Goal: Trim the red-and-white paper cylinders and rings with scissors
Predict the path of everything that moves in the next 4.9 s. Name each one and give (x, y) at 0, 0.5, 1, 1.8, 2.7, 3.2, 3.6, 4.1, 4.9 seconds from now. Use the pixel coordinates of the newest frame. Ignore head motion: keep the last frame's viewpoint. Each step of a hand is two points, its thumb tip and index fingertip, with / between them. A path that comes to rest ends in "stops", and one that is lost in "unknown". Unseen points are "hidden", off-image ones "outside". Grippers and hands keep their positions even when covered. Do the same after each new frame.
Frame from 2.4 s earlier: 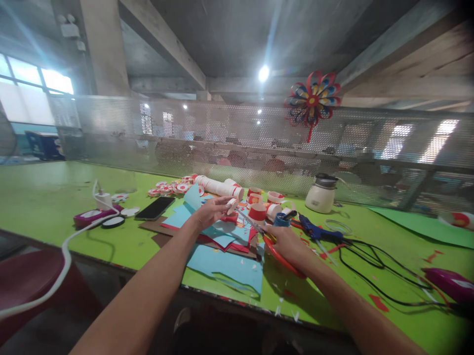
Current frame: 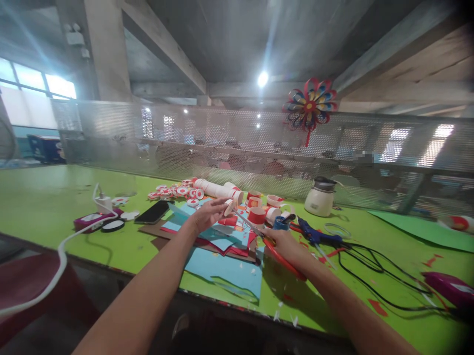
right hand: (261, 245)/(250, 231) (270, 250)/(253, 243) (270, 252)/(253, 247) (270, 253)/(258, 252) (269, 250)/(254, 244) (259, 244)/(251, 228) stops

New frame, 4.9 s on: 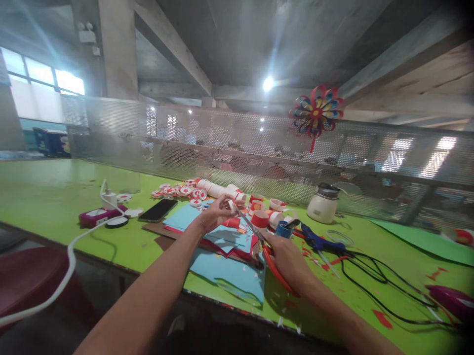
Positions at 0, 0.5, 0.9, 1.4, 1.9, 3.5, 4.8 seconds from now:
scissors with red and yellow handles: (264, 241) (265, 241) (266, 240) (265, 244) (263, 245) (265, 246) (271, 234)
left hand: (235, 215)/(234, 200) (235, 212)/(238, 199) (229, 201)/(233, 204) (229, 200)/(231, 210) (229, 200)/(232, 212) (233, 204)/(232, 212) (231, 195)/(242, 203)
right hand: (265, 246)/(256, 233) (265, 246)/(258, 232) (270, 254)/(255, 247) (269, 259)/(275, 277) (262, 252)/(274, 277) (260, 249)/(269, 274) (265, 240)/(261, 244)

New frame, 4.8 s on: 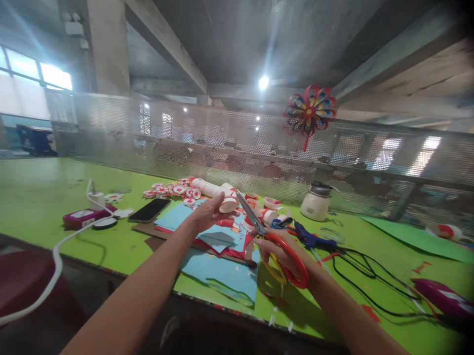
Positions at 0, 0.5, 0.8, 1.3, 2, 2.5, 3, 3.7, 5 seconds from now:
shallow white paper cup bottom with red marks: (228, 205) (230, 204) (231, 201) (230, 189) (231, 193) (232, 193) (231, 192) (232, 193) (236, 195)
left hand: (223, 194)/(235, 202) (228, 193)/(240, 198) (227, 193)/(239, 195) (233, 198)/(232, 183) (234, 200)/(233, 182) (234, 201)/(230, 183) (233, 200)/(231, 182) (231, 201)/(234, 181) (239, 204)/(234, 186)
right hand: (257, 239)/(253, 243) (252, 248)/(250, 246) (253, 243)/(251, 245) (261, 243)/(251, 236) (266, 246)/(257, 223) (268, 250)/(257, 225) (265, 247)/(256, 227) (271, 247)/(262, 227) (274, 242)/(263, 223)

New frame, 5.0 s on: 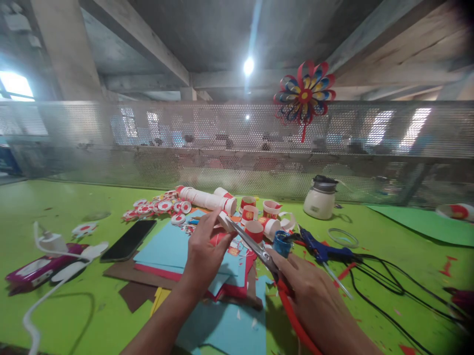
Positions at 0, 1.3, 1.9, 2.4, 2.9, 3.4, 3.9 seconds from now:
left hand: (231, 233)/(223, 210) (230, 233)/(222, 208) (230, 232)/(223, 208) (229, 231)/(223, 209) (227, 229)/(220, 205) (217, 229)/(223, 205) (216, 228)/(222, 206)
right hand: (282, 280)/(265, 252) (282, 282)/(264, 254) (275, 282)/(260, 257) (273, 294)/(254, 282) (270, 274)/(268, 273) (268, 284)/(259, 277) (263, 287)/(256, 283)

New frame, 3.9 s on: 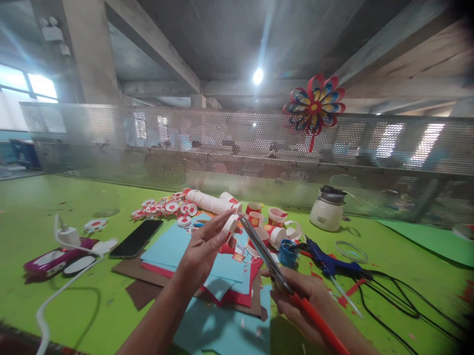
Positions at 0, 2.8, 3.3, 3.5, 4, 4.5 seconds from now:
scissors with red and yellow handles: (281, 282) hidden hidden (283, 305) stops
shallow white paper cup bottom with red marks: (230, 227) (218, 248) stops
left hand: (227, 232)/(233, 211) (214, 228)/(231, 248) (214, 227)/(230, 246) (213, 227)/(228, 245) (217, 229)/(229, 249) (217, 229)/(230, 247)

